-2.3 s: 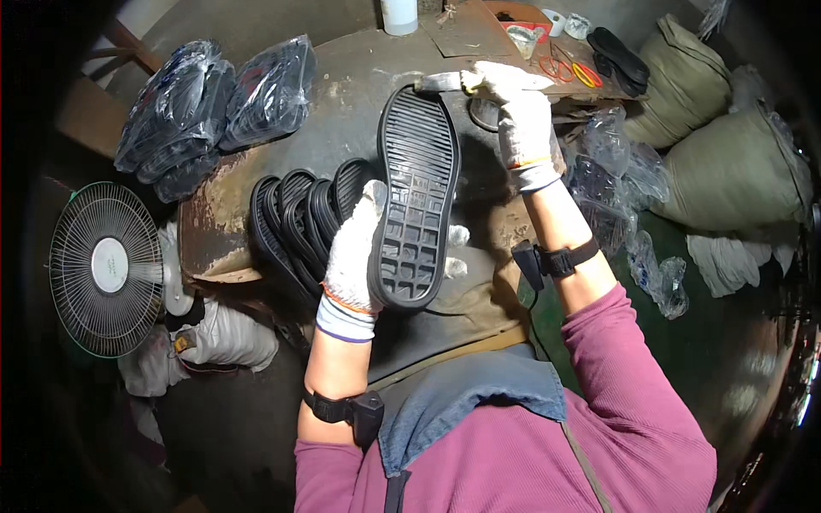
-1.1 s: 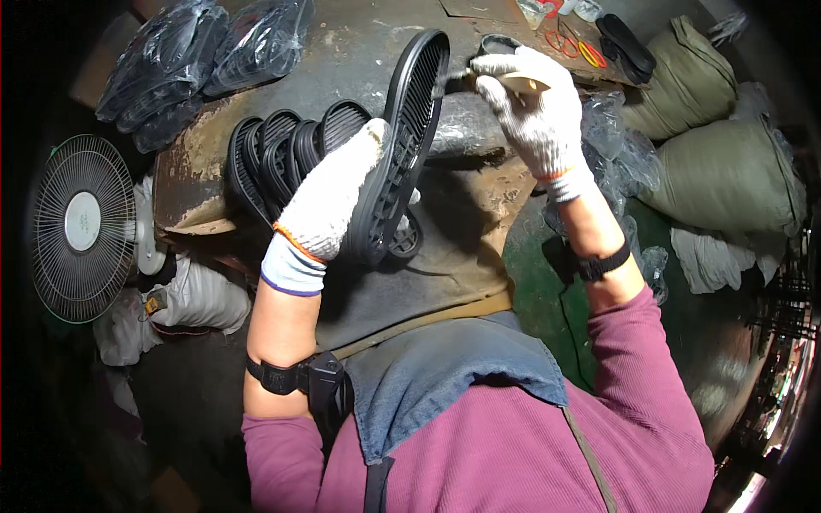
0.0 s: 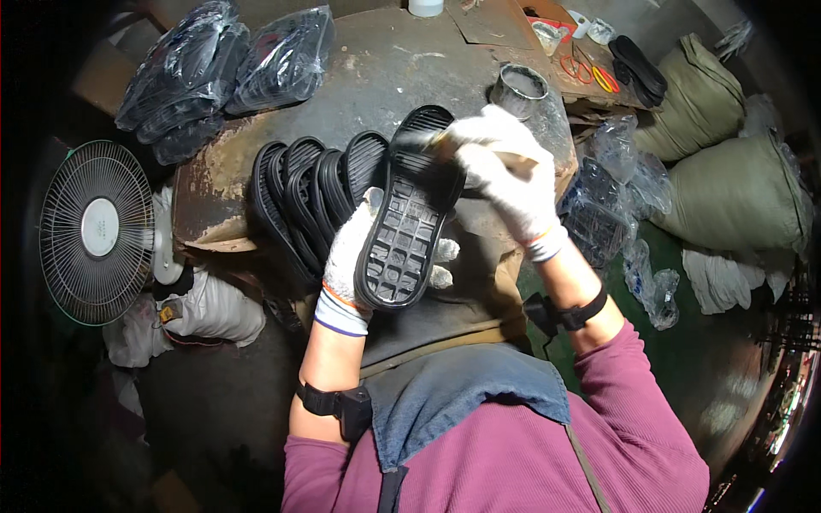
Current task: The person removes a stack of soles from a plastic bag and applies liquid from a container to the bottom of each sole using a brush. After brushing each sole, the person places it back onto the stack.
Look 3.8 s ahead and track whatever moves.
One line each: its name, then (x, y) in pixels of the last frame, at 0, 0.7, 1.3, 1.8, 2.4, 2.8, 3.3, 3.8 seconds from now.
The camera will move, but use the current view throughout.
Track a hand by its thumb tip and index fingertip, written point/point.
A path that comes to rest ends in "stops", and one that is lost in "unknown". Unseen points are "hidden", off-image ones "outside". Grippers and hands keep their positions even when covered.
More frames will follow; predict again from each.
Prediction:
black rubber shoe sole: (409, 209) (392, 171) (365, 166) (373, 270) hidden hidden hidden hidden
black rubber shoe sole: (367, 173) (367, 173) (367, 173) (367, 173) (367, 173) (367, 173) (460, 205) (376, 131)
wooden-handled brush: (472, 149) (413, 247) (413, 231) (445, 135) (425, 112) (554, 86) (544, 82) (566, 88)
left hand: (371, 192)/(437, 195) (350, 180)/(402, 165) (339, 179)/(347, 159) (357, 303)/(376, 288) (220, 304)/(216, 282) (375, 157)/(355, 131) (438, 238)/(418, 200) (323, 197)/(392, 148)
right hand: (463, 154)/(460, 138) (415, 263)/(400, 243) (409, 245)/(399, 224) (459, 126)/(447, 112) (468, 122)/(461, 110) (560, 93)/(555, 79) (539, 81)/(536, 75) (580, 85)/(572, 80)

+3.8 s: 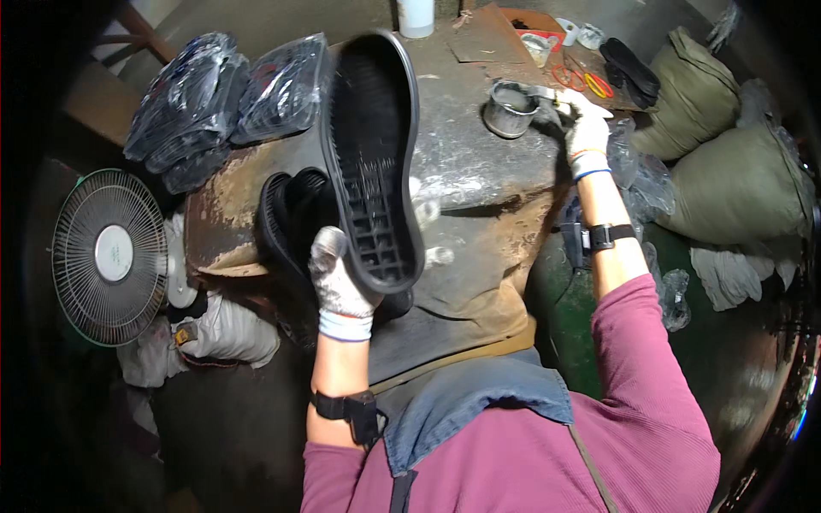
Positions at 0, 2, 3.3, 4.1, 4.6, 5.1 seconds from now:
black rubber shoe sole: (373, 164) (423, 230) (399, 205) (360, 201) (345, 312) hidden
wooden-handled brush: (562, 100) (501, 143) (411, 225) (390, 261) (431, 174) (430, 158)
left hand: (329, 226)/(393, 175) (368, 225)/(423, 228) (359, 229)/(403, 205) (345, 210)/(350, 193) (316, 335)/(338, 314) (228, 392)/(220, 375)
right hand: (575, 96)/(567, 91) (491, 142)/(488, 132) (409, 237)/(399, 222) (382, 274)/(377, 256) (440, 165)/(430, 158) (448, 147)/(432, 136)

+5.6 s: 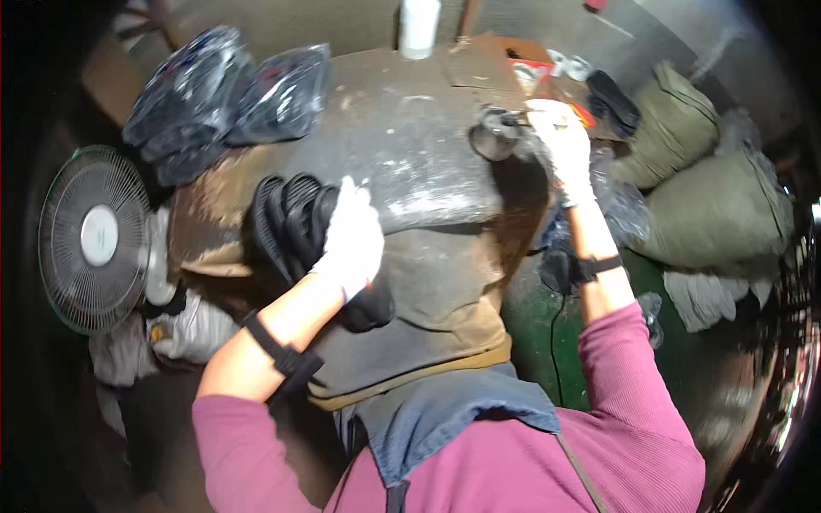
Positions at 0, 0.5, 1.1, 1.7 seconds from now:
black rubber shoe sole: (353, 256) (387, 196) (384, 176) (407, 219)
wooden-handled brush: (532, 117) (532, 121) (510, 108) (438, 182)
left hand: (367, 221)/(369, 201) (344, 197)/(347, 171) (334, 176)/(405, 163) (362, 211)/(426, 211)
right hand: (535, 119)/(533, 109) (533, 127)/(529, 114) (511, 120)/(512, 106) (444, 176)/(433, 167)

